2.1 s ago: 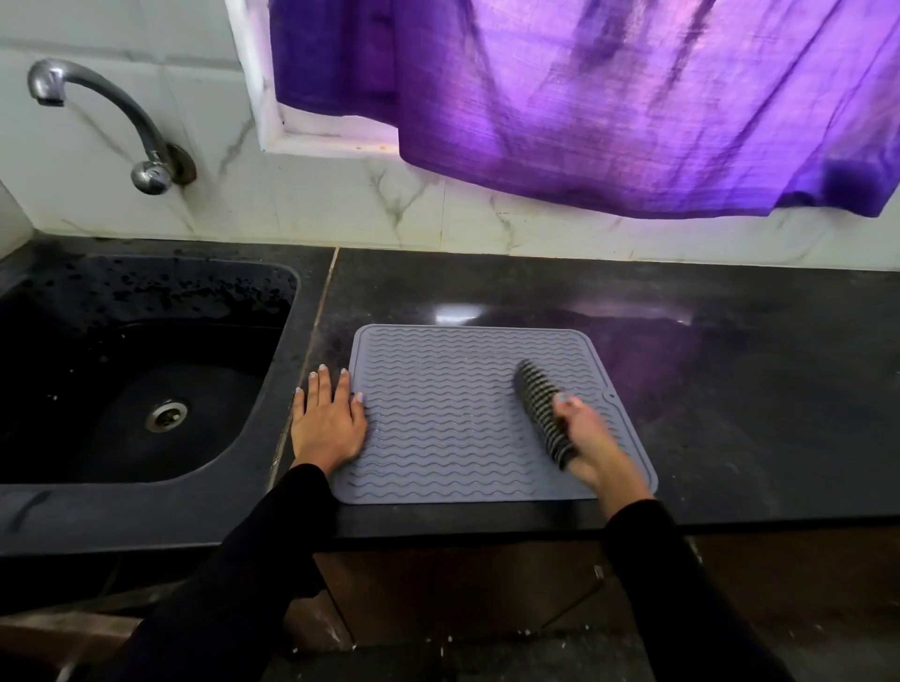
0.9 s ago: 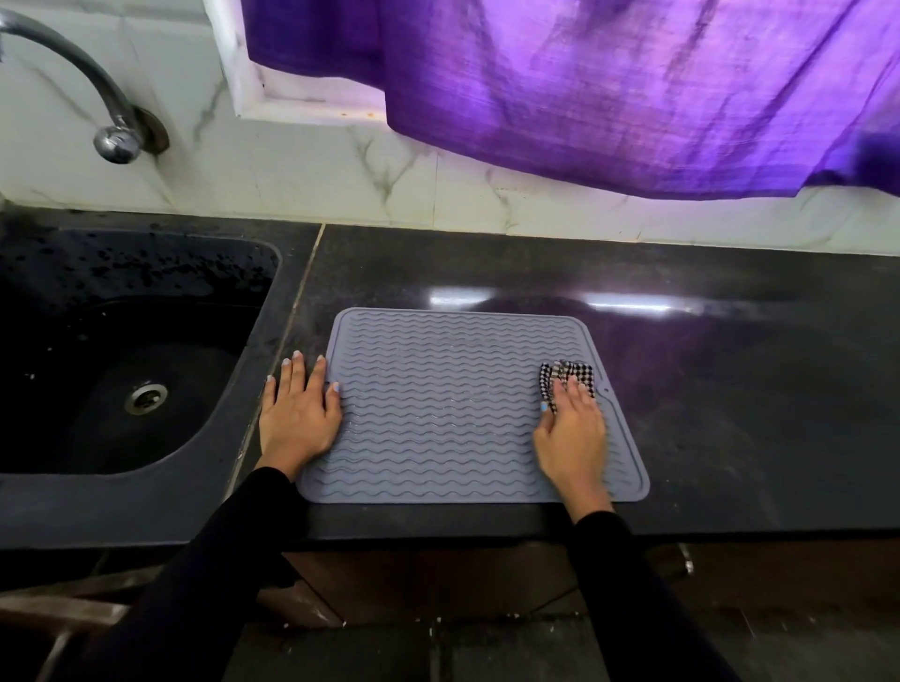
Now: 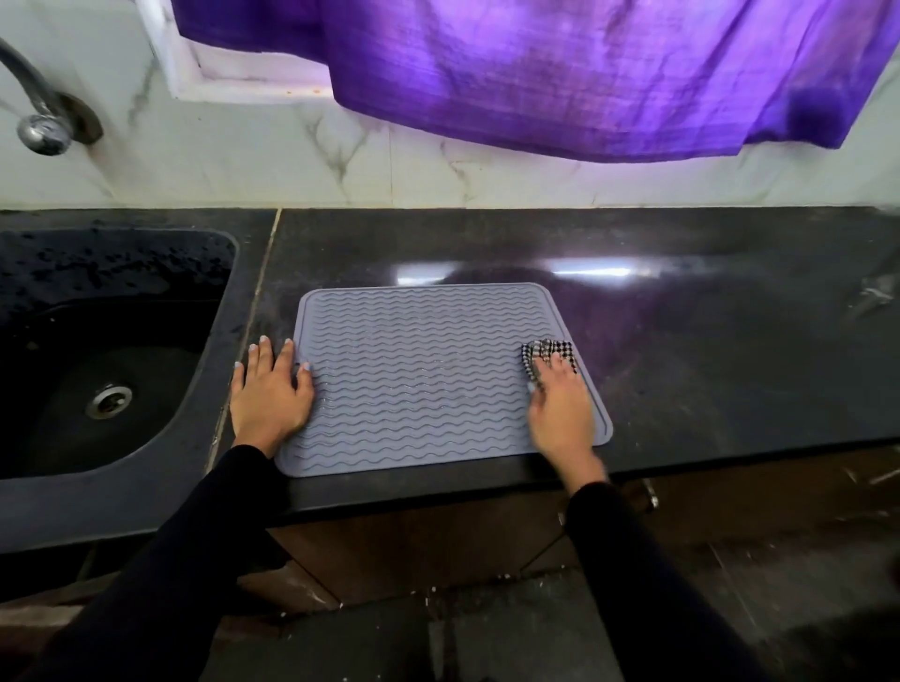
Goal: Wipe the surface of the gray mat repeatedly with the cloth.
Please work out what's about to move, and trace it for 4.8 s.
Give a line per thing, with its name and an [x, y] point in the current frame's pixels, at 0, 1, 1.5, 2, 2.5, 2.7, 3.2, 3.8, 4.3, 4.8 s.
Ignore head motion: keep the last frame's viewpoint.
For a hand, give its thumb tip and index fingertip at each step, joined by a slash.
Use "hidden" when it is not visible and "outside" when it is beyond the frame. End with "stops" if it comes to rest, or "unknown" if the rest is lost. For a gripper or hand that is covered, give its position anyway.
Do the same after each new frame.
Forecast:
black-and-white checkered cloth: [548, 363] [537, 367] [597, 349] [527, 344] [530, 304] [532, 302] [525, 280] [544, 289] [467, 295] [479, 284]
left hand: [305, 365]/[285, 340] [304, 365]/[286, 341] [300, 356]/[287, 348] [311, 319]/[299, 301] [306, 320]/[289, 307] [306, 320]/[291, 305] [305, 318]/[292, 303] stops
right hand: [536, 387]/[538, 359] [514, 389]/[531, 353] [607, 333]/[597, 322] [531, 352]/[529, 339] [516, 324]/[528, 294] [524, 320]/[528, 292] [521, 285]/[527, 268] [553, 274]/[536, 273] [454, 313]/[463, 290] [487, 286]/[490, 281]

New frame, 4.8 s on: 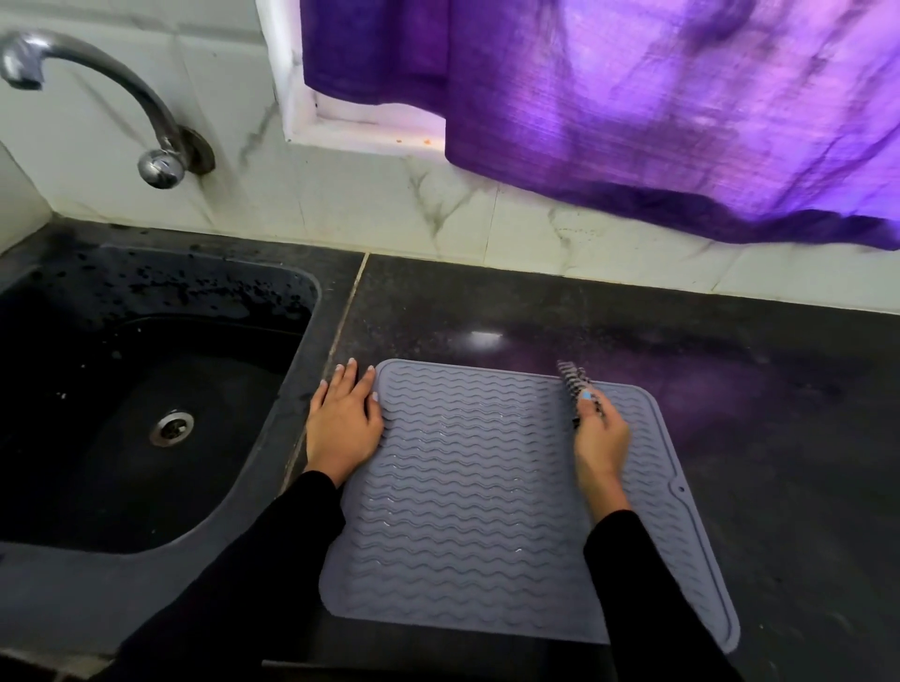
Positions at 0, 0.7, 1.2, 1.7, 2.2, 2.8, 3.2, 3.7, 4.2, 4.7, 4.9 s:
black-and-white checkered cloth: [577, 387] [512, 395] [449, 386] [461, 402] [541, 402] [636, 399] [615, 421] [621, 433] [656, 442] [629, 437] [634, 434]
right hand: [588, 394]/[590, 384] [497, 421]/[505, 389] [441, 402]/[440, 375] [470, 387]/[466, 375] [522, 420]/[543, 384] [634, 407]/[642, 391] [608, 430]/[615, 410] [603, 443]/[619, 431] [659, 425]/[643, 416] [632, 466]/[626, 418] [639, 447]/[629, 422]

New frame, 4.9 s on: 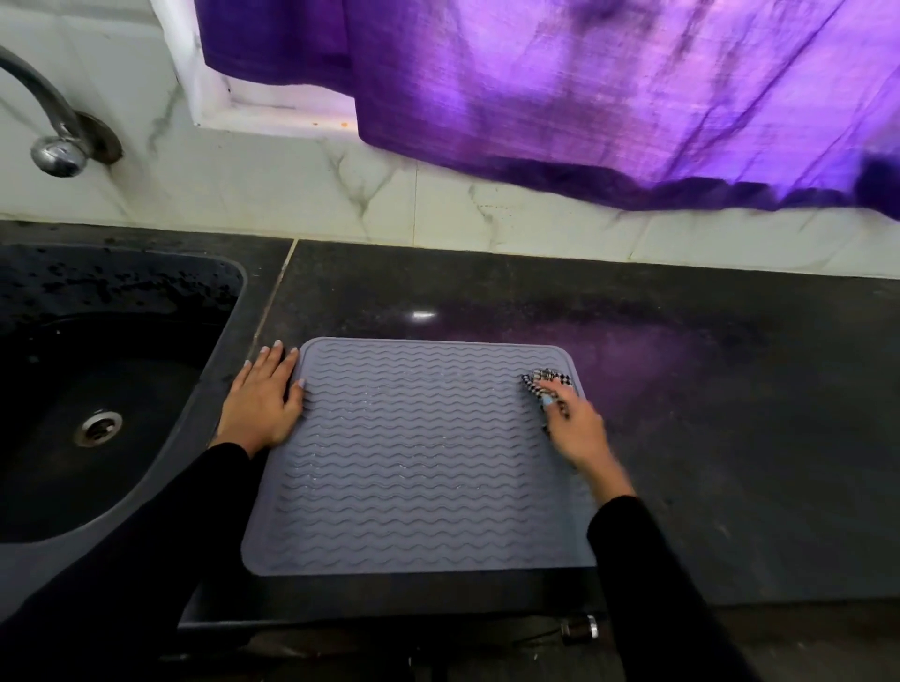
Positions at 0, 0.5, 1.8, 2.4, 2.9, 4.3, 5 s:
black-and-white checkered cloth: [547, 388] [511, 395] [413, 350] [371, 385] [343, 381] [407, 345] [430, 365]
right hand: [551, 399]/[543, 379] [483, 412]/[512, 373] [416, 346]/[416, 335] [396, 405]/[363, 379] [362, 400]/[328, 375] [416, 366]/[397, 332] [443, 380]/[421, 355]

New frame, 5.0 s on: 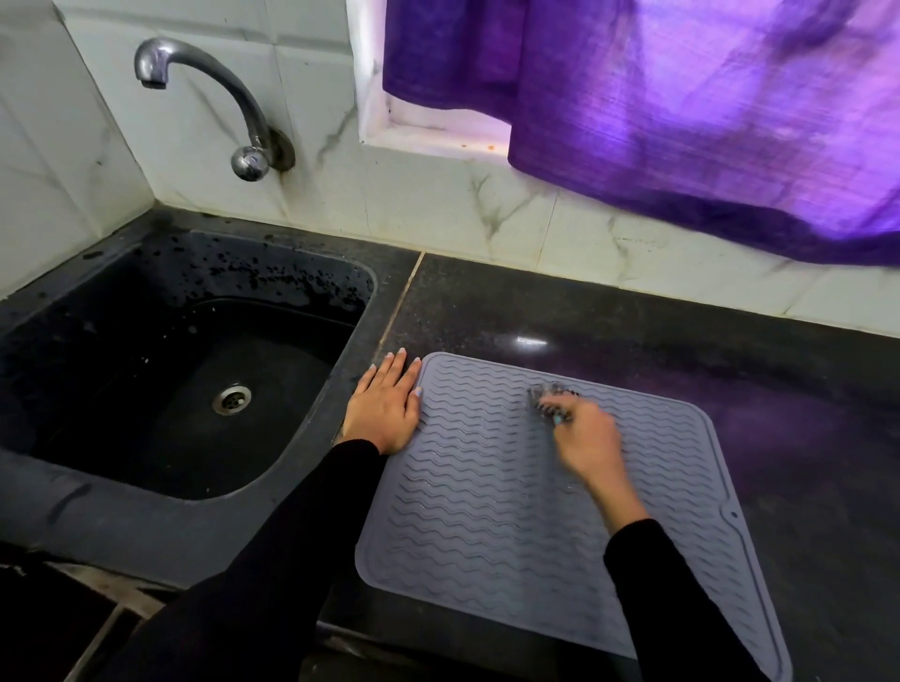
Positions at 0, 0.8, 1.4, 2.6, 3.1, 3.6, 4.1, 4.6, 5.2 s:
black-and-white checkered cloth: [553, 402] [525, 406] [508, 398] [497, 403] [450, 408] [460, 412] [424, 441] [430, 431] [415, 471]
left hand: [418, 389]/[415, 354] [418, 388]/[416, 355] [418, 388]/[415, 355] [418, 383]/[414, 357] [398, 424]/[406, 385] [396, 420]/[405, 390] [374, 475]/[386, 421] [375, 470]/[389, 422] [376, 468]/[389, 423]
right hand: [565, 421]/[543, 389] [535, 435]/[509, 400] [498, 413]/[503, 380] [499, 384]/[490, 373] [420, 422]/[452, 384] [460, 389]/[453, 380] [391, 460]/[427, 416] [433, 428]/[438, 408] [391, 496]/[418, 441]

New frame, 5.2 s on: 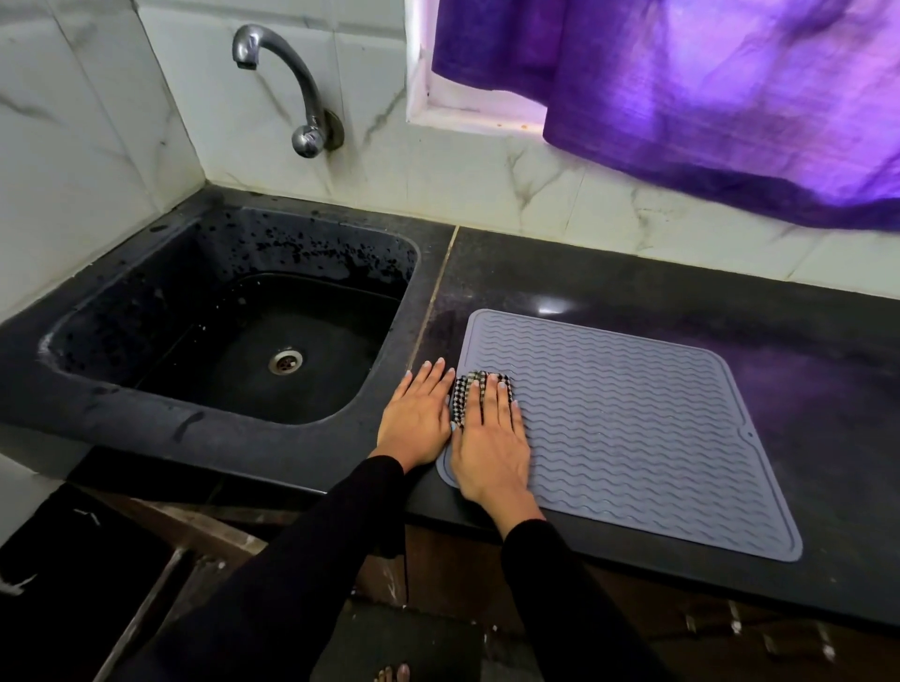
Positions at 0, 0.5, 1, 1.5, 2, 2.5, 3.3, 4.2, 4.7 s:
black-and-white checkered cloth: [481, 398] [530, 394] [484, 406] [533, 369] [500, 391] [495, 390] [550, 387] [596, 396] [610, 387]
left hand: [446, 397]/[450, 364] [446, 397]/[451, 364] [446, 394]/[450, 364] [447, 400]/[450, 366] [448, 401]/[451, 364] [448, 400]/[449, 367] [449, 398]/[449, 367] [447, 398]/[447, 368] [459, 359]/[453, 330]
right hand: [462, 418]/[482, 373] [538, 373]/[518, 367] [467, 428]/[485, 385] [533, 374]/[540, 354] [487, 402]/[493, 376] [472, 410]/[488, 375] [537, 396]/[555, 367] [573, 401]/[597, 377] [626, 386]/[618, 371]

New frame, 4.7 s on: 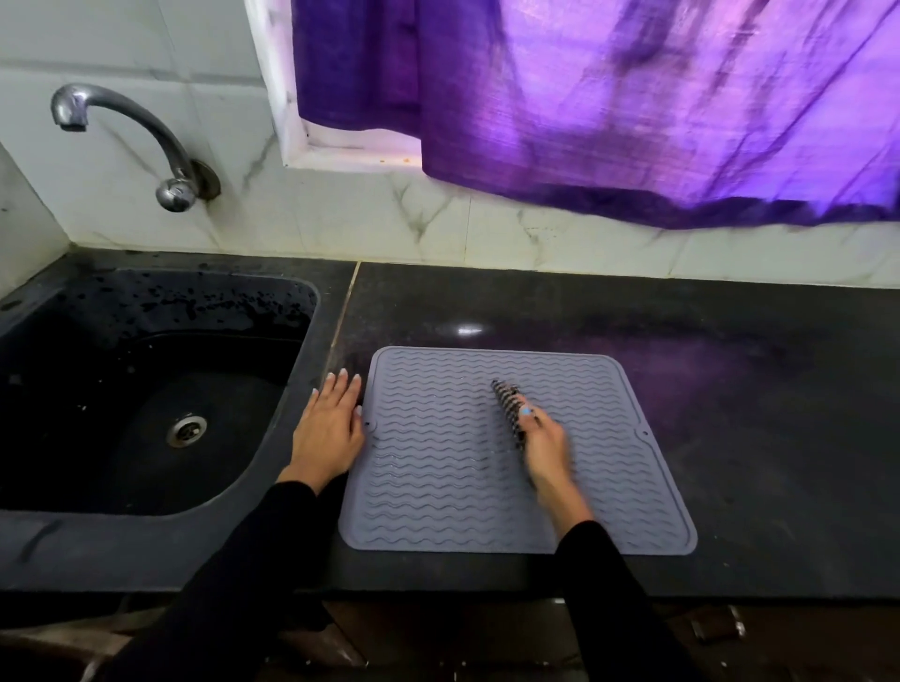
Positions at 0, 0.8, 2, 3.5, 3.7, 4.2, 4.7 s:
black-and-white checkered cloth: [510, 411] [522, 411] [570, 390] [554, 419] [621, 422] [622, 437] [656, 422]
left hand: [357, 407]/[352, 375] [358, 404]/[348, 379] [364, 413]/[355, 383] [368, 413]/[357, 384] [366, 414]/[356, 384] [367, 414]/[359, 383] [382, 407]/[375, 388]
right hand: [523, 409]/[517, 393] [523, 413]/[526, 397] [572, 399]/[576, 381] [548, 423]/[550, 399] [637, 410]/[614, 403] [606, 449]/[619, 421] [670, 416]/[660, 409]

